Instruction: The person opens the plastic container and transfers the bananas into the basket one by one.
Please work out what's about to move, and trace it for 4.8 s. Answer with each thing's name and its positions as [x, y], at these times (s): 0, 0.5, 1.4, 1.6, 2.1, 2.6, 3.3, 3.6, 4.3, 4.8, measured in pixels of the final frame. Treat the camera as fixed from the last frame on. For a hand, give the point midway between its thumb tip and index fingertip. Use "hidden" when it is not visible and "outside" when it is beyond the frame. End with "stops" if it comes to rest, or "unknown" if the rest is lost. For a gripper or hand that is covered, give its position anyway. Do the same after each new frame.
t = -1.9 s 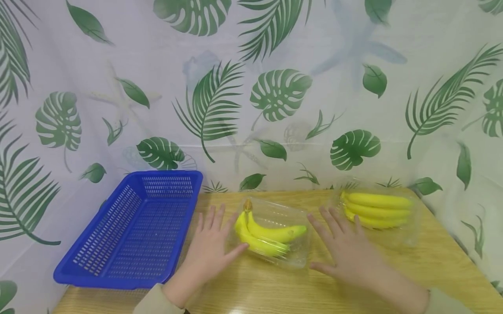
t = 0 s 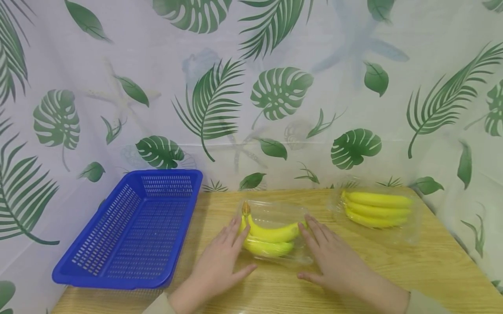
clear plastic clamshell container: [273, 232] [274, 233] [279, 237] stops
left hand: [260, 237] [263, 245] [268, 255] [269, 256] [271, 254] [270, 251] [263, 244] [258, 241] [241, 236] [238, 238]
right hand: [302, 241] [304, 241] [311, 244] [312, 245] [314, 244] [315, 243] [310, 241] [304, 243] [294, 247] [286, 249]

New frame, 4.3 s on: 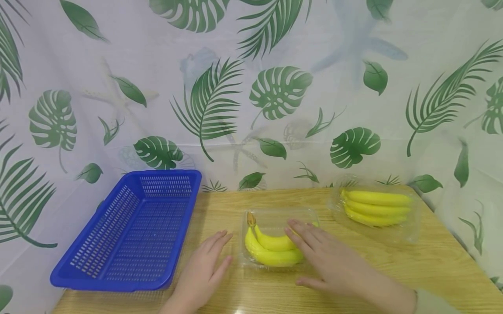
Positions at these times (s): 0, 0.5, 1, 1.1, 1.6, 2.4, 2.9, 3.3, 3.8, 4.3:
left hand: [241, 236] [238, 238] [237, 242] [237, 243] [239, 246] [245, 252] [249, 254] [250, 254] stops
right hand: [294, 247] [286, 248] [273, 249] [271, 250] [264, 252] [257, 250] [255, 253] [254, 250] stops

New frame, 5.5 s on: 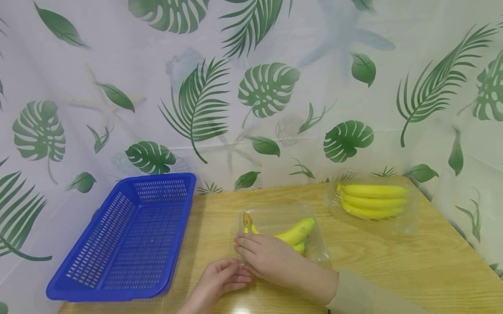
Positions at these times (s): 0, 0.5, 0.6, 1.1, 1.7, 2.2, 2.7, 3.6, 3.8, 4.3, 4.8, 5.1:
left hand: [253, 257] [254, 258] [254, 258] [252, 258] [252, 258] [252, 258] [252, 257] [253, 258] [254, 257] [258, 262] [266, 268] [273, 269]
right hand: [247, 248] [247, 246] [247, 246] [245, 249] [246, 246] [246, 247] [245, 245] [246, 245] [249, 244] [258, 243] [270, 239] [280, 238]

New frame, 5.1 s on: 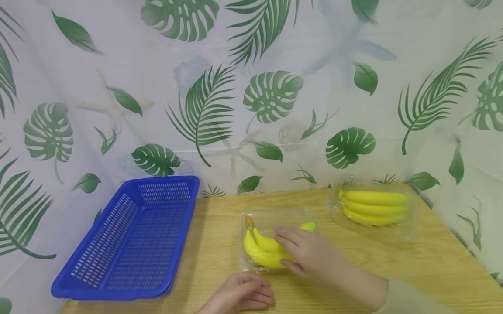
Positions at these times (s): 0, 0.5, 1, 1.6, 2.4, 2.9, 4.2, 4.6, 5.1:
left hand: [274, 273] [283, 274] [292, 271] [303, 270] [314, 265] [316, 260] [323, 261] stops
right hand: [281, 241] [296, 237] [311, 238] [320, 238] [321, 241] [321, 243] [320, 246] stops

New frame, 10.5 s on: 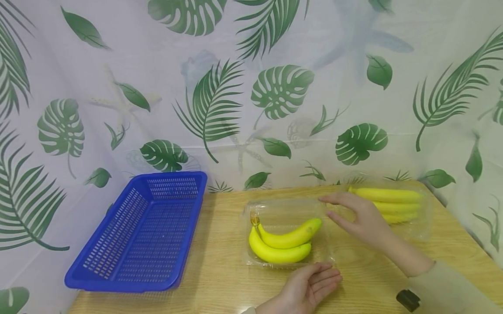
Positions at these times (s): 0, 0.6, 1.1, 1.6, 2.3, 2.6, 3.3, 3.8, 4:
right hand: [325, 201] [323, 189] [322, 181] [322, 178] [320, 172] stops

